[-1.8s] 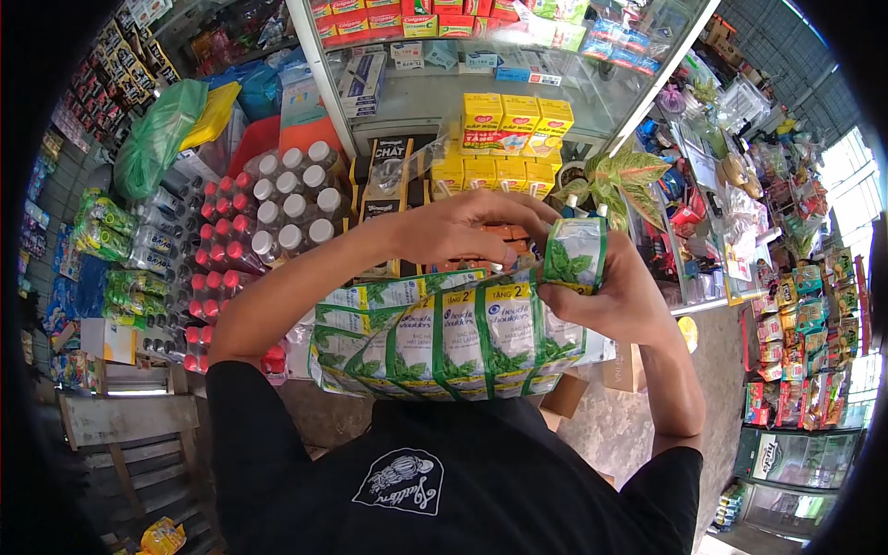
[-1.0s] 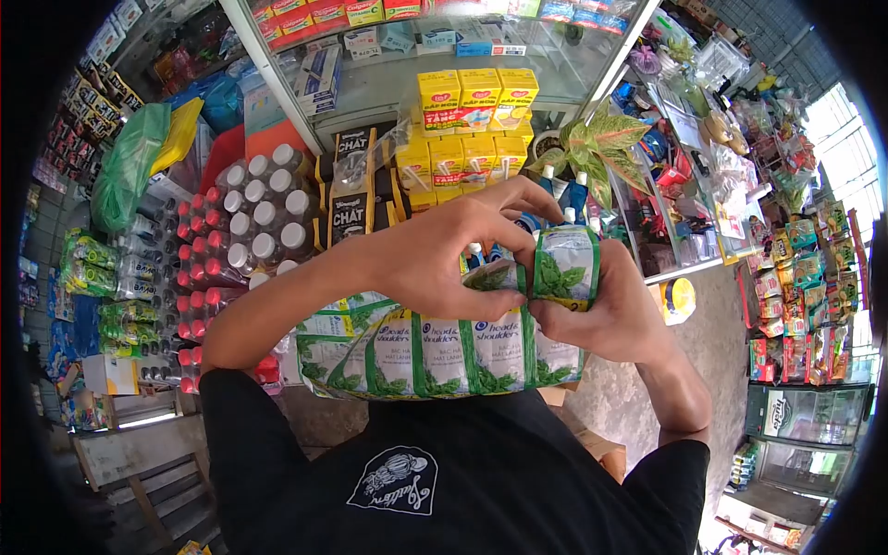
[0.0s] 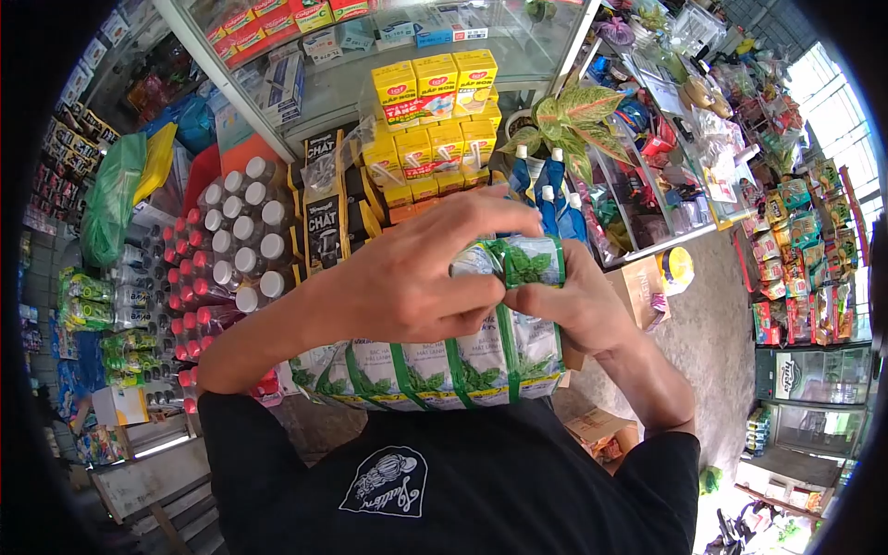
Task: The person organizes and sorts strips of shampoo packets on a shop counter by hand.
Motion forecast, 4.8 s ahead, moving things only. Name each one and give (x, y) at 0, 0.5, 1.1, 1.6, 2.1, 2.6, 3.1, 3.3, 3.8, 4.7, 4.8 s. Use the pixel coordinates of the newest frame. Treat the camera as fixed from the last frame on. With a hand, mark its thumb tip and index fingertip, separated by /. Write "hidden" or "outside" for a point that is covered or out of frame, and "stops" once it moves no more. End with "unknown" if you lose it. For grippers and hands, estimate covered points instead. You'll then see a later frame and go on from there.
green and white sheet of shampoo sachets: (437, 354) (444, 332) (428, 318) (421, 316) (432, 298) (450, 346) (421, 325) (416, 320) (434, 328) (396, 304) (393, 301)
left hand: (483, 299)/(483, 290) (469, 273)/(473, 257) (453, 244)/(449, 227) (435, 249)/(439, 201) (507, 328)/(531, 295) (514, 309)/(524, 303) (513, 292)/(520, 283) (512, 288)/(516, 280) (514, 288)/(522, 281) (453, 423)/(458, 399) (454, 393)/(453, 366)
right hand: (509, 296)/(495, 280) (524, 385)/(507, 349) (506, 367)/(499, 349) (497, 339)/(491, 325) (499, 336)/(496, 312) (514, 373)/(522, 349) (486, 350)/(500, 333) (485, 347)/(491, 341) (507, 364)/(511, 362) (476, 299)/(469, 289) (468, 287)/(461, 279)

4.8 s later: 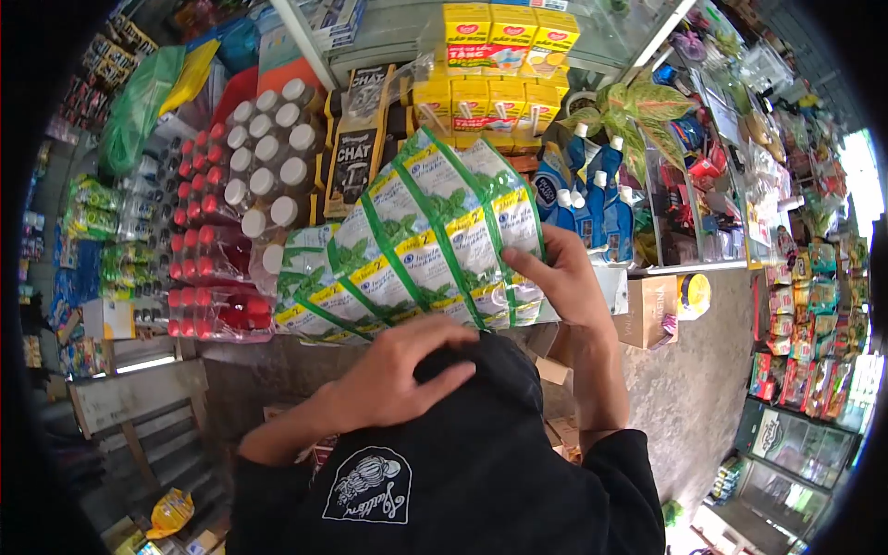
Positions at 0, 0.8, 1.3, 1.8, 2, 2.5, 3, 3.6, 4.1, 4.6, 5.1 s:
green and white sheet of shampoo sachets: (416, 253) (398, 249) (398, 271) (398, 283) (384, 300) (353, 352) (368, 494) outside outside outside outside
left hand: (463, 370)/(469, 339) (436, 283)/(433, 273) (311, 336)/(309, 327) (281, 366)/(296, 362) (270, 391)/(282, 385) (220, 444)/(225, 427) (197, 533)/(160, 476) outside outside outside outside
right hand: (504, 254)/(497, 245) (489, 228)/(483, 213) (492, 231)/(485, 211) (542, 243)/(538, 206) (557, 264)/(558, 218) (589, 283)/(592, 199) unknown

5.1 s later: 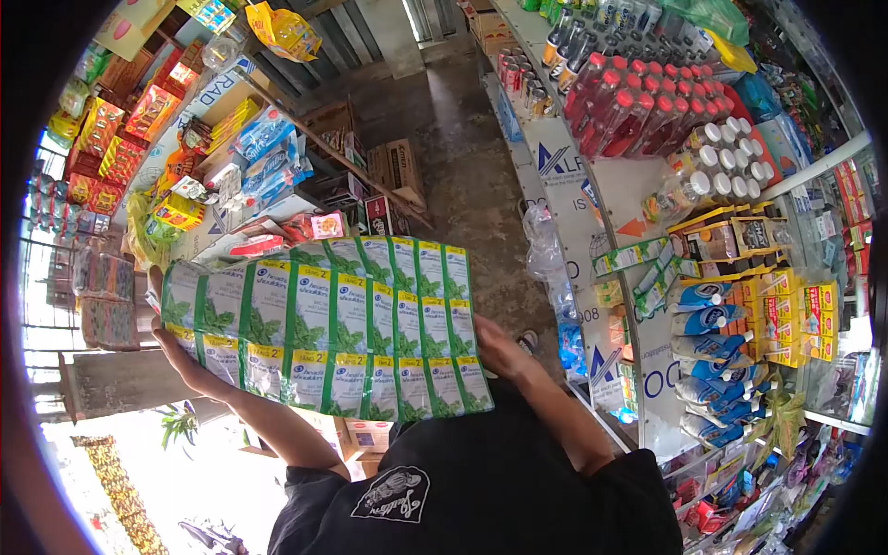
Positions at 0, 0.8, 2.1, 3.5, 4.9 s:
green and white sheet of shampoo sachets: (330, 326) (298, 298) (356, 271) (358, 261) (425, 350)
left hand: (152, 334)/(162, 299) (135, 313)/(149, 303) (278, 303)/(292, 302) (390, 308)/(410, 288) (394, 344)/(395, 344)
right hand: (479, 335)/(453, 314) (450, 343)/(440, 343) (328, 193)/(328, 211) (388, 158)/(374, 167) (493, 289)/(488, 292)

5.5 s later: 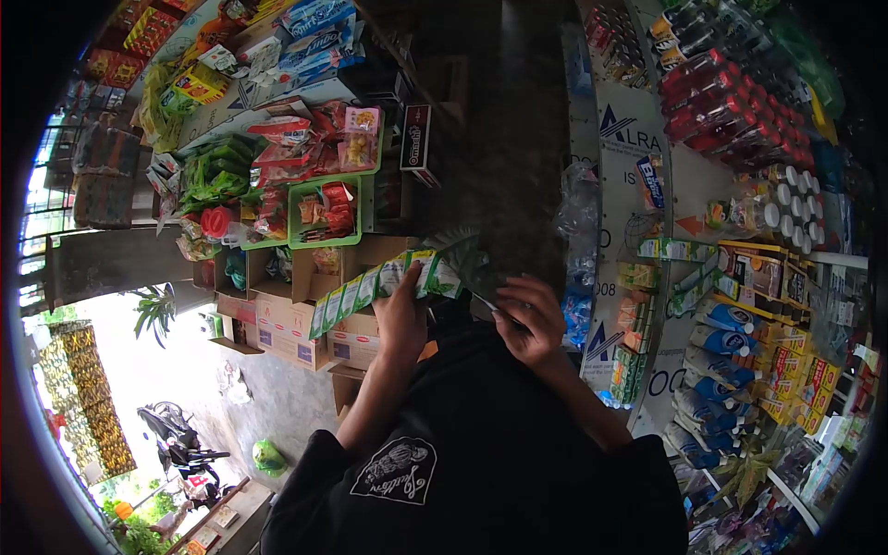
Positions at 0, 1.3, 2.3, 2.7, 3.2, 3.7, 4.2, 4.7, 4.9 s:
green and white sheet of shampoo sachets: (416, 273) (373, 301) (441, 254) (418, 266) (414, 269) (411, 262) (413, 257) (423, 268) (429, 266)
left hand: (423, 294)/(417, 263) (391, 324)/(407, 325) (462, 297)/(456, 288) (466, 303)/(466, 280) (467, 297)/(467, 285) (457, 286)/(455, 274) (442, 269)/(435, 253) (446, 293)/(439, 267) (452, 286)/(445, 265)
right hand: (491, 314)/(501, 295) (442, 304)/(436, 295) (493, 288)/(499, 285) (478, 296)/(482, 294) (482, 279)/(489, 293) (472, 255)/(478, 266) (467, 276)/(464, 270) (459, 278)/(455, 269) (463, 266)/(459, 263)

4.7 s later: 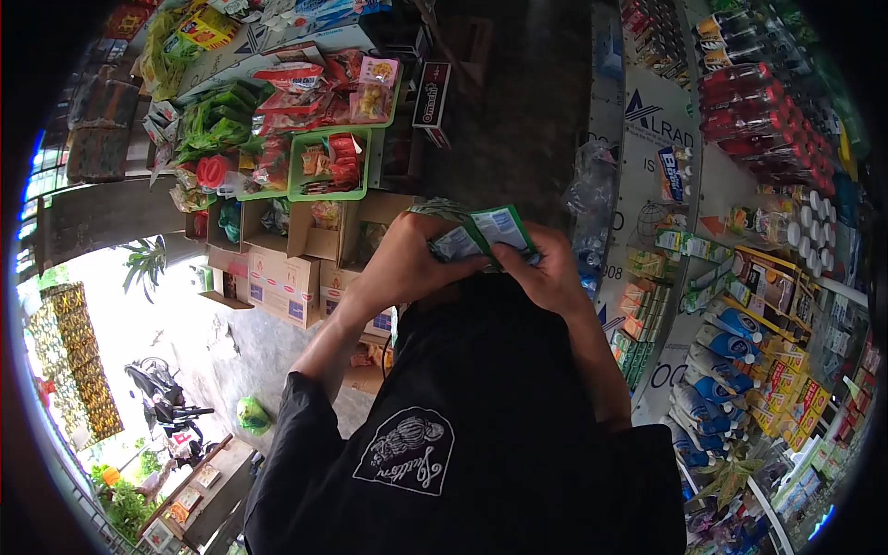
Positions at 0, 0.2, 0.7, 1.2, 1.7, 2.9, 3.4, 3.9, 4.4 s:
green and white sheet of shampoo sachets: (455, 233) (462, 232) (451, 217) (444, 211) (440, 221) (395, 229) (404, 232) (366, 235) (349, 236)
left hand: (480, 264)/(473, 234) (487, 257)/(479, 233) (496, 247)/(486, 234) (475, 241)/(462, 228) (451, 231)/(436, 213) (373, 224)/(351, 209) (379, 237)/(352, 216) (324, 241)/(292, 223) (276, 221)/(236, 204)
right hand: (496, 249)/(491, 238) (501, 237)/(495, 232) (509, 206)/(512, 225) (493, 181)/(496, 193) (464, 189)/(467, 186) (459, 196)/(456, 193) (477, 148)/(485, 160) (521, 132)/(511, 143) (469, 202)/(463, 194)

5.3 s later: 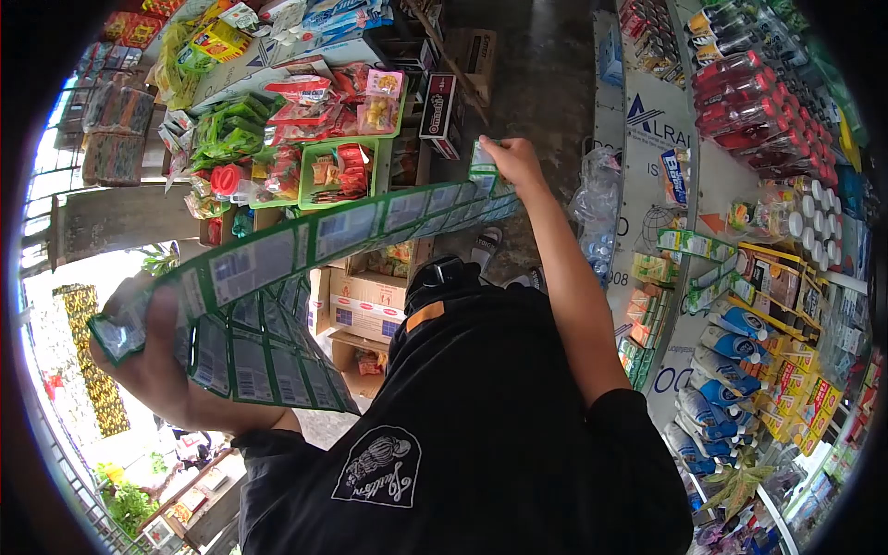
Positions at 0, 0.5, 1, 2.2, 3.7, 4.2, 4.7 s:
green and white sheet of shampoo sachets: (298, 257) (258, 260) (264, 283) (226, 280) (232, 336) (230, 328) (222, 329)
left hand: (158, 291)/(127, 278) (135, 247)/(113, 241) (104, 323)/(92, 311) unknown
right hand: (480, 138)/(487, 156) (441, 189)/(444, 188) (441, 175)/(452, 173) (430, 193)/(433, 190) (446, 198)/(443, 191) (456, 188)/(458, 191) (465, 191)/(467, 185)

